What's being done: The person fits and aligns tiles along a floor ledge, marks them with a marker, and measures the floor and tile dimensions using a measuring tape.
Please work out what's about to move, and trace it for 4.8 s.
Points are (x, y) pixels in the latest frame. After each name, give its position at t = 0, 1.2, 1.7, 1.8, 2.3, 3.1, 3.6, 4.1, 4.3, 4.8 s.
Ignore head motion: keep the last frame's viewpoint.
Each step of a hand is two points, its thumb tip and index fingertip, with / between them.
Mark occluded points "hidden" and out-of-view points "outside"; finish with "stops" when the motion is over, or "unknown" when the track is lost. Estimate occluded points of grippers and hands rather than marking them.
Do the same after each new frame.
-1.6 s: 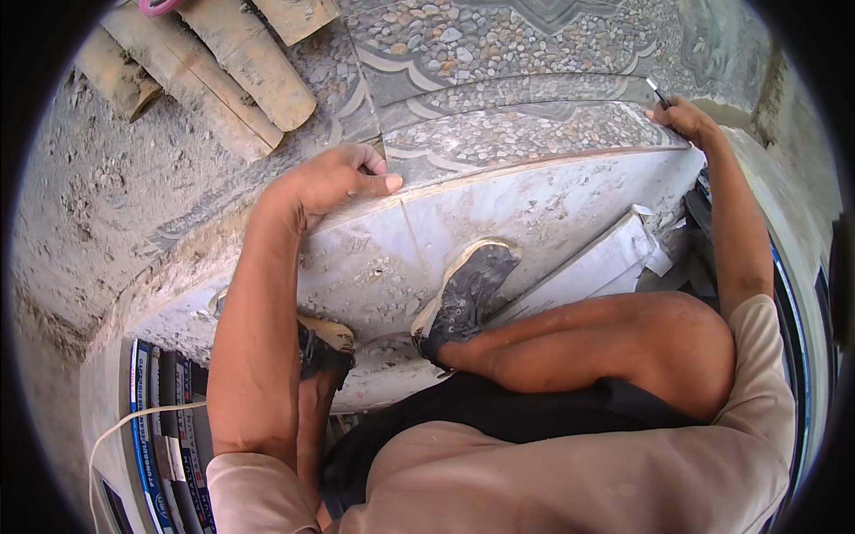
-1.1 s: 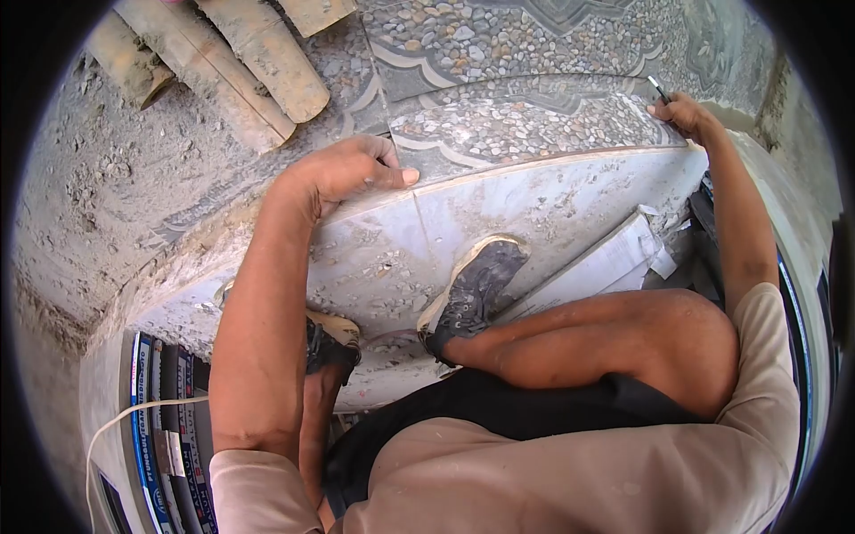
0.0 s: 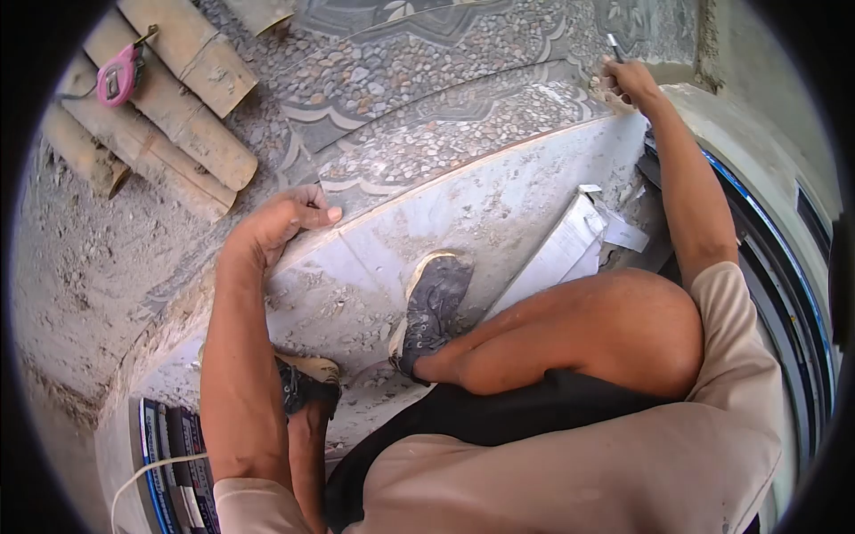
pebble-patterned tile strip: (468, 140) (454, 119) (463, 122) stops
black and white marker: (616, 51) (637, 122) (594, 168) (569, 192) (520, 221) (516, 223) (529, 228) (529, 230) (528, 231) (678, 170)
white marker cap: hidden (602, 135) (557, 199) (532, 227) (486, 268) (484, 270) (498, 272) (496, 278) (494, 281) (455, 325)
left hand: (337, 216)/(331, 215) (347, 218)/(358, 181) (430, 200)/(424, 176) (469, 225)/(458, 193) (492, 279)/(468, 273) (485, 275)/(471, 278) (496, 279)/(485, 282) (493, 283)/(484, 286) (489, 282)/(482, 287) (454, 326)/(451, 332)
right hand: (595, 60)/(601, 79) (628, 122)/(618, 121) (582, 175)/(574, 177) (565, 193)/(558, 193) (504, 238)/(506, 238) (508, 245)/(505, 248) (520, 252)/(517, 255) (522, 254)/(518, 254) (524, 257)/(519, 257) (668, 151)/(661, 147)

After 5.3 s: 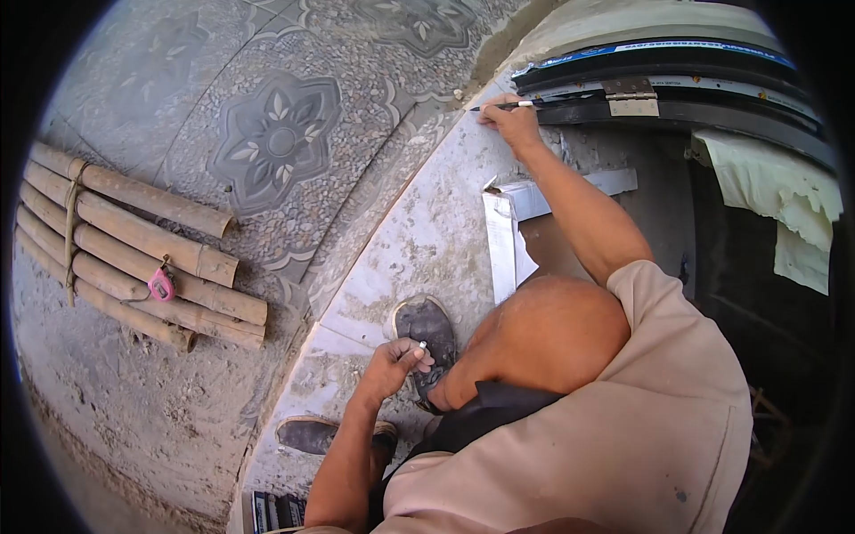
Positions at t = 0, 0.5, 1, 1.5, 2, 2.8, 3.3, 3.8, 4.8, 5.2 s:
pebble-patterned tile strip: (370, 210) (370, 210) (370, 210) (377, 208) (378, 197) (269, 374) (286, 366) (292, 356) (282, 372) (288, 361)
black and white marker: (508, 105) (505, 104) (500, 85) (410, 107) (356, 173) (277, 300) (291, 285) (301, 279) (262, 324) (256, 482)
left hand: (421, 351)/(426, 357) (420, 349)/(425, 356) (413, 356)/(416, 350) (292, 350)/(298, 343) (317, 296)/(317, 295) (223, 462)/(222, 474) (244, 447)/(238, 458) (244, 440)/(240, 451) (250, 441)/(245, 452) (250, 441)/(248, 453)
right hand: (484, 110)/(484, 107) (484, 108)/(484, 108) (479, 81)/(483, 92) (407, 102)/(410, 97) (428, 121)/(436, 107) (288, 327)/(294, 294) (305, 311)/(311, 291) (306, 305)/(312, 285) (253, 333)/(260, 320) (256, 484)/(250, 482)

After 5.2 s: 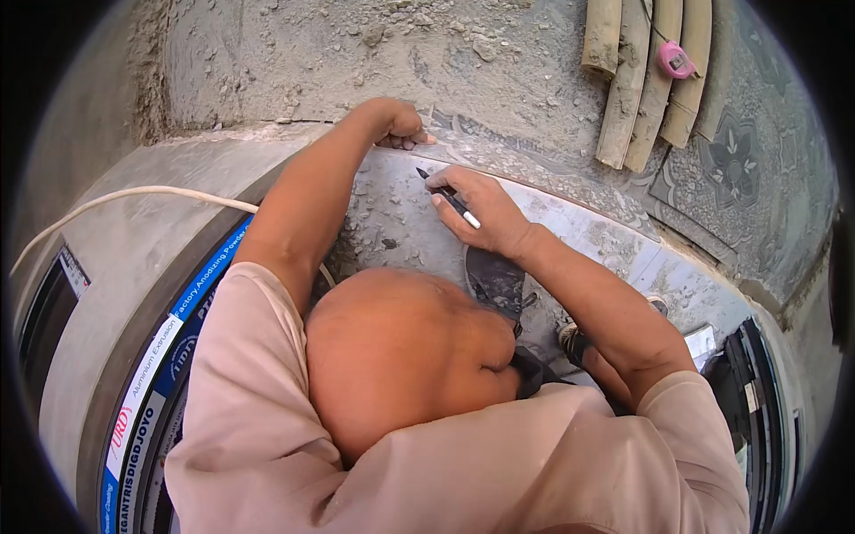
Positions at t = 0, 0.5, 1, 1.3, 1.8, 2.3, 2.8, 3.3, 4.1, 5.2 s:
pebble-patterned tile strip: (541, 171) (544, 169) (540, 168) (537, 157) (537, 149) (654, 187) (705, 220) (694, 203) (703, 208) (703, 208)
black and white marker: (449, 198) (430, 187) (572, 171) (637, 189) (696, 205) (743, 223) (773, 251) (767, 209) (681, 104) (616, 259)
pink and green tape measure: (675, 60) (675, 60) (675, 60) (675, 60) (675, 60) (675, 60) (675, 60) (675, 60) (655, 107) (594, 254)
left hand: (435, 144)/(410, 143) (437, 146)/(408, 146) (435, 140)/(415, 142) (437, 119)/(425, 118) (436, 107)/(423, 111) (585, 156)/(569, 152) (661, 203)/(652, 208) (658, 232)/(646, 230) (586, 208)/(589, 211) (483, 163)/(476, 161)
right hand: (444, 199)/(439, 184) (422, 191)/(422, 176) (550, 152)/(562, 158) (639, 202)/(639, 201) (634, 198)/(636, 195) (733, 223)/(736, 233) (769, 250)/(765, 252) (763, 207)/(763, 206) (648, 94)/(650, 102) (596, 279)/(577, 239)

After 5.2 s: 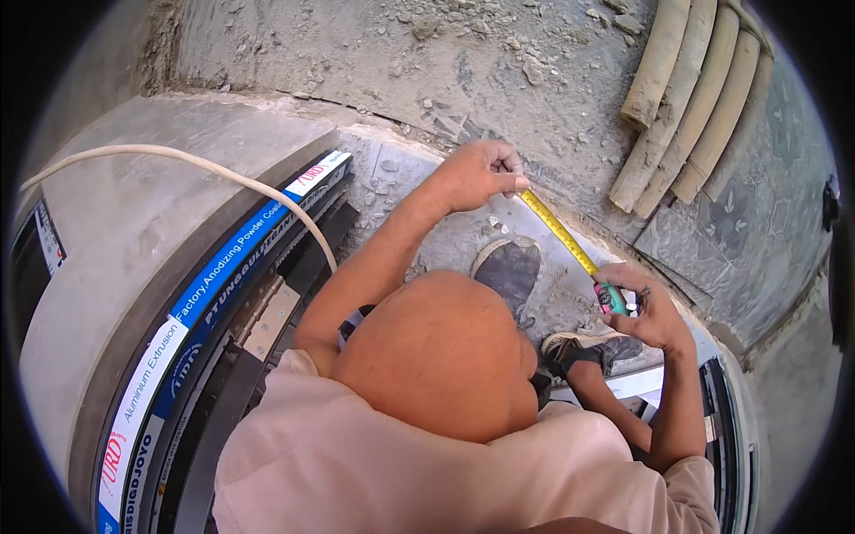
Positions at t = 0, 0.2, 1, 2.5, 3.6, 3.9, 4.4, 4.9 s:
black and white marker: (631, 304) (614, 278) (487, 193) (499, 197) (488, 202) (488, 196) (498, 186) (686, 278)
pink and green tape measure: (611, 296) (597, 265) (486, 188) (494, 189) (487, 195) (487, 191) (495, 182) (661, 275)
left hand: (527, 192)/(518, 189) (477, 148)/(469, 154) (415, 175)/(411, 185) (401, 169)/(387, 159) (401, 169)/(388, 159) (402, 169)/(390, 161) (404, 172)/(391, 162) (637, 232)/(625, 230)
right hand: (611, 319)/(599, 280) (592, 288)/(585, 241) (485, 210)/(474, 175) (493, 200)/(476, 160) (482, 208)/(468, 172) (482, 205)/(467, 173) (494, 203)/(480, 174) (664, 302)/(657, 258)

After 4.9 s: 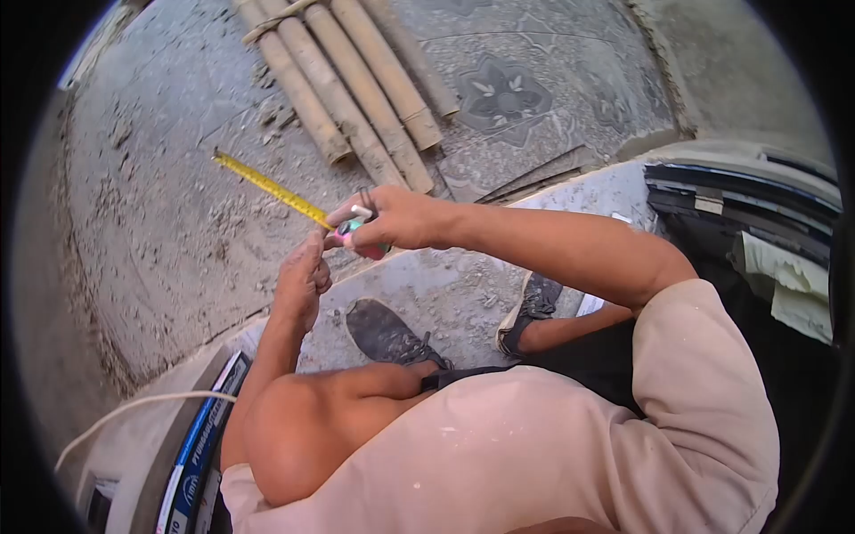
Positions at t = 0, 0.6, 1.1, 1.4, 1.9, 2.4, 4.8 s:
black and white marker: (362, 211) (616, 150) (637, 171) stops
pink and green tape measure: (355, 232) (567, 173) (592, 176) (604, 175) stops
left hand: (317, 238)/(331, 240) (576, 143)/(574, 154) (600, 164)/(596, 167) (610, 163)/(604, 162) stops
right hand: (351, 246)/(335, 232) (609, 148)/(605, 163) (635, 172)/(640, 173) stops

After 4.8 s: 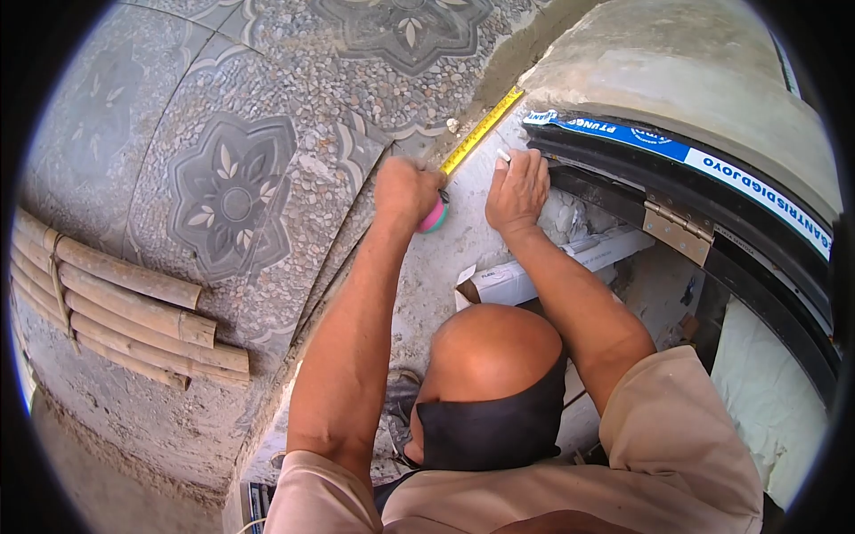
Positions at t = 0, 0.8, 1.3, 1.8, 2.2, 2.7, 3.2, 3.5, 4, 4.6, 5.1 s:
black and white marker: (504, 155) (503, 154) (503, 156) (504, 155) (504, 156) (507, 161) (507, 158) (507, 157) (550, 206) (449, 165) (320, 162)
pink and green tape measure: (433, 212) (430, 214) (428, 218) (427, 221) (402, 235) (213, 495) hidden hidden (86, 139) (151, 130) (165, 134)
left hand: (439, 176)/(430, 183) (436, 181)/(422, 183) (433, 185)/(421, 188) (433, 189)/(421, 192) (397, 195)/(393, 205) (163, 466)/(172, 451) unknown
right hand: (499, 163)/(509, 155) (500, 162)/(509, 154) (499, 163)/(509, 155) (499, 163)/(509, 155) (497, 161)/(508, 154) (502, 160)/(514, 156) (510, 167)/(520, 164) (506, 165)/(517, 159) (534, 210)/(534, 217) (432, 162)/(438, 156) (305, 160)/(319, 170)

